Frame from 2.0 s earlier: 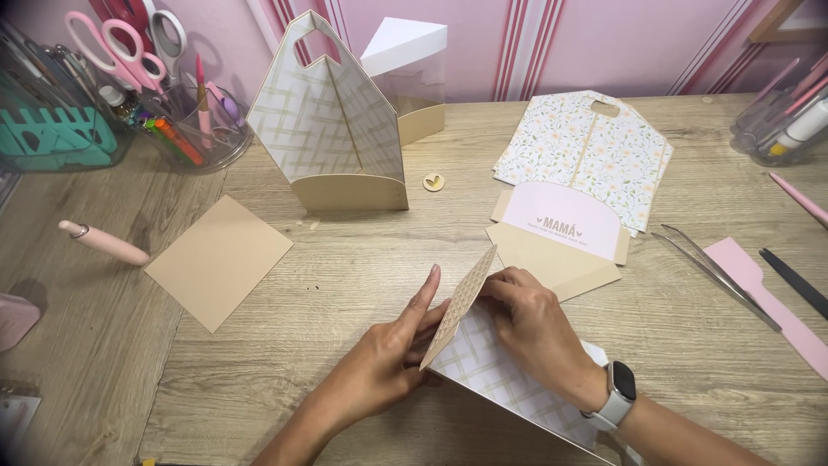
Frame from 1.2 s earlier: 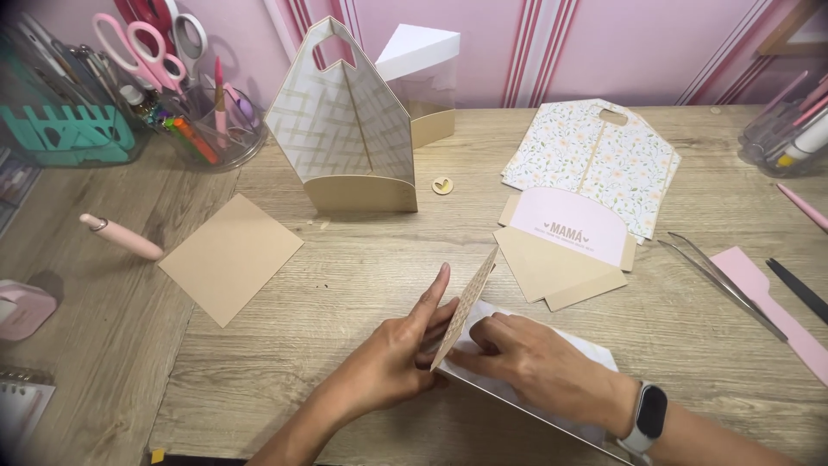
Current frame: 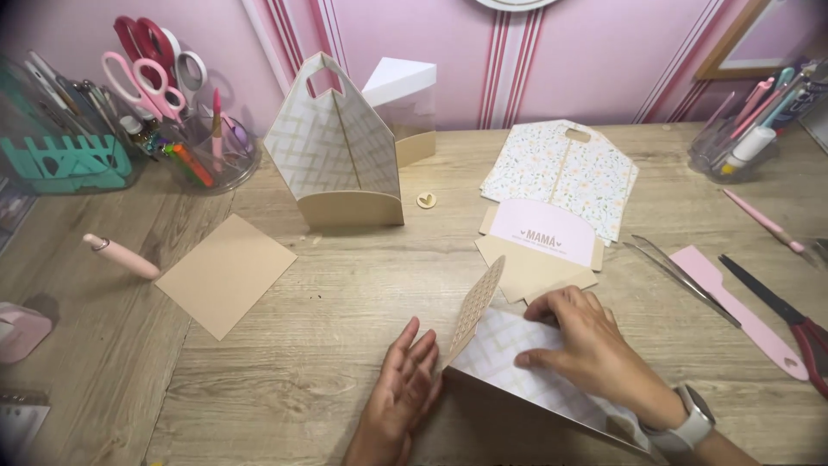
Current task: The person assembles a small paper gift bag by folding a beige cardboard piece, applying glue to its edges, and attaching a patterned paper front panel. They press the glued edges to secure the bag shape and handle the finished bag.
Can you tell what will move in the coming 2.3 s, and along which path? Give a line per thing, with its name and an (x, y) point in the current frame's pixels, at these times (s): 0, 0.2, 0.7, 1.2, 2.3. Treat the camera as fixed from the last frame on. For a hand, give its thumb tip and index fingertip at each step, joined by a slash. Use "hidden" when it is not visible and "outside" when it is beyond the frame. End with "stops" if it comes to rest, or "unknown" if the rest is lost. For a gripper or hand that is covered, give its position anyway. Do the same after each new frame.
beige and plaid paper gift bag: (507, 360) (505, 374) (497, 388) (502, 402) (491, 374)
left hand: (426, 373)/(415, 321) (403, 357)/(421, 322) (462, 332)/(475, 273) (478, 312)/(495, 305) (396, 372)/(455, 304)
right hand: (518, 362)/(528, 322) (522, 353)/(531, 310) (507, 325)/(502, 306) (509, 321)/(504, 296) (487, 331)/(487, 317)

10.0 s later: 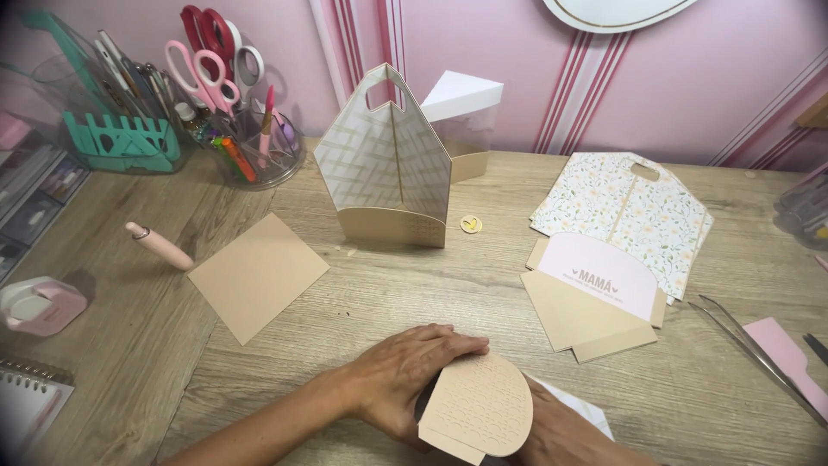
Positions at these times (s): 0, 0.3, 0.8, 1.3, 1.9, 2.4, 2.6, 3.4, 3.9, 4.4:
beige and plaid paper gift bag: (498, 412) (496, 417) (519, 428) (520, 427) (483, 368) (433, 352) (409, 346) (475, 362) (483, 367) (538, 364)
left hand: (438, 445)/(481, 347) (435, 445)/(482, 347) (439, 460)/(482, 359) (391, 438)/(447, 337) (471, 445)/(460, 356) (464, 433)/(420, 353) (451, 429)/(396, 346) (438, 394)/(411, 328) (448, 407)/(413, 324) (486, 436)/(487, 401)

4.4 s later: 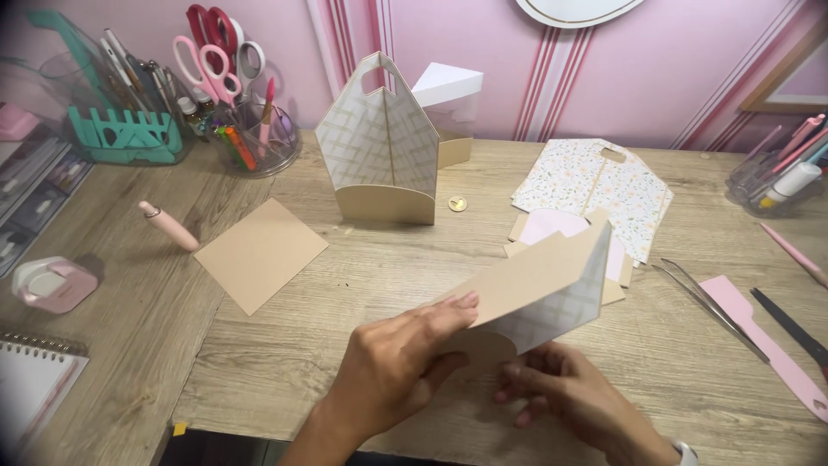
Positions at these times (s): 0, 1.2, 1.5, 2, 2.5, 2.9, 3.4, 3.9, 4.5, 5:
beige and plaid paper gift bag: (517, 304) (498, 361) (501, 342) (516, 322) (518, 323) (542, 299) (520, 364) (506, 354) (515, 337) (514, 337)
left hand: (474, 353)/(474, 319) (436, 434)/(413, 301) (431, 400)/(426, 282) (429, 363)/(461, 260) (426, 366)/(458, 263) (457, 367)/(459, 253) (489, 366)/(499, 326) (479, 377)/(490, 353) (480, 382)/(489, 365) (480, 387)/(461, 347)
right hand: (505, 373)/(499, 376) (495, 416)/(480, 375) (500, 428)/(474, 391) (493, 422)/(458, 351) (485, 399)/(478, 383) (531, 387)/(519, 378) (545, 349)/(543, 349) (540, 360)/(545, 334) (526, 375)/(522, 361) (520, 372)/(510, 361)

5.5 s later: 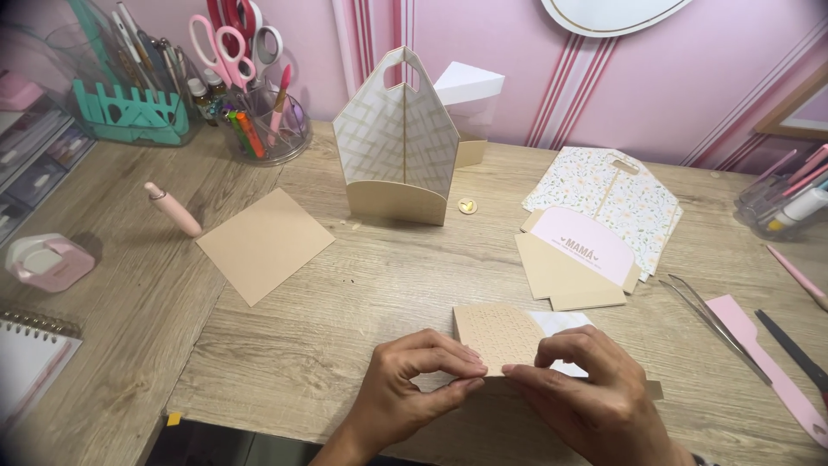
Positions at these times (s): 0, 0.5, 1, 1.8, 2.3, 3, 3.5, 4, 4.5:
beige and plaid paper gift bag: (524, 344) (529, 350) (545, 334) (540, 337) (540, 328) (556, 293) (555, 286) (547, 311) (547, 315)
left hand: (482, 383)/(482, 376) (479, 397)/(479, 391) (457, 391)/(445, 271) (460, 392)/(474, 266) (470, 390)/(465, 260) (482, 363)/(479, 240) (488, 340)/(488, 238) (470, 374)/(477, 246) (473, 373)/(478, 252)
right hand: (522, 380)/(510, 369) (557, 395)/(551, 377) (553, 417)/(524, 398) (522, 407)/(509, 388) (535, 399)/(524, 391) (563, 367)/(555, 348) (560, 349)/(559, 336) (550, 384)/(530, 371) (549, 388)/(529, 378)

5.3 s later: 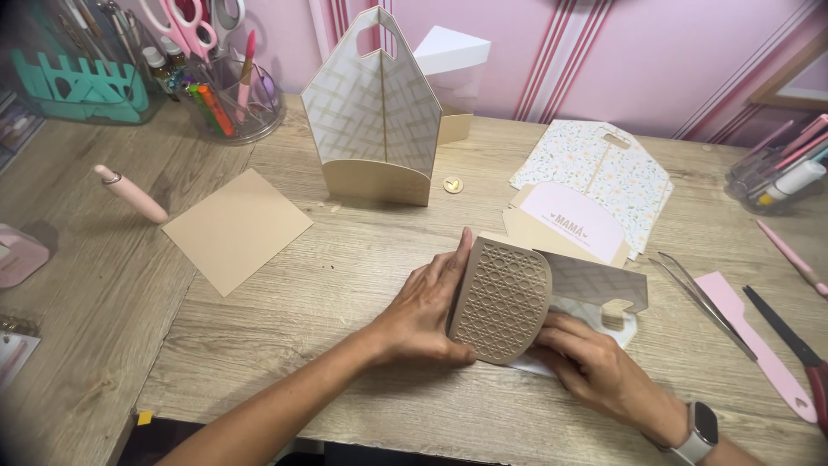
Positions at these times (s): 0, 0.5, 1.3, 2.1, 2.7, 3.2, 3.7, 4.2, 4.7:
beige and plaid paper gift bag: (538, 300) (539, 297) (534, 294) (578, 289) (498, 312) (530, 320) (530, 324) (550, 339) (529, 341)
left hand: (480, 366)/(464, 233) (468, 369)/(464, 237) (448, 352)/(463, 233) (507, 319)/(501, 245) (433, 373)/(454, 322) (459, 426)/(468, 279) (424, 389)/(437, 324) (426, 384)/(444, 353) (427, 373)/(441, 353)
right hand: (538, 358)/(523, 337) (534, 413)/(491, 351) (513, 399)/(476, 336) (574, 376)/(565, 364) (549, 376)/(539, 358) (548, 352)/(564, 374) (564, 382)/(560, 364) (550, 393)/(557, 340) (545, 389)/(560, 361)

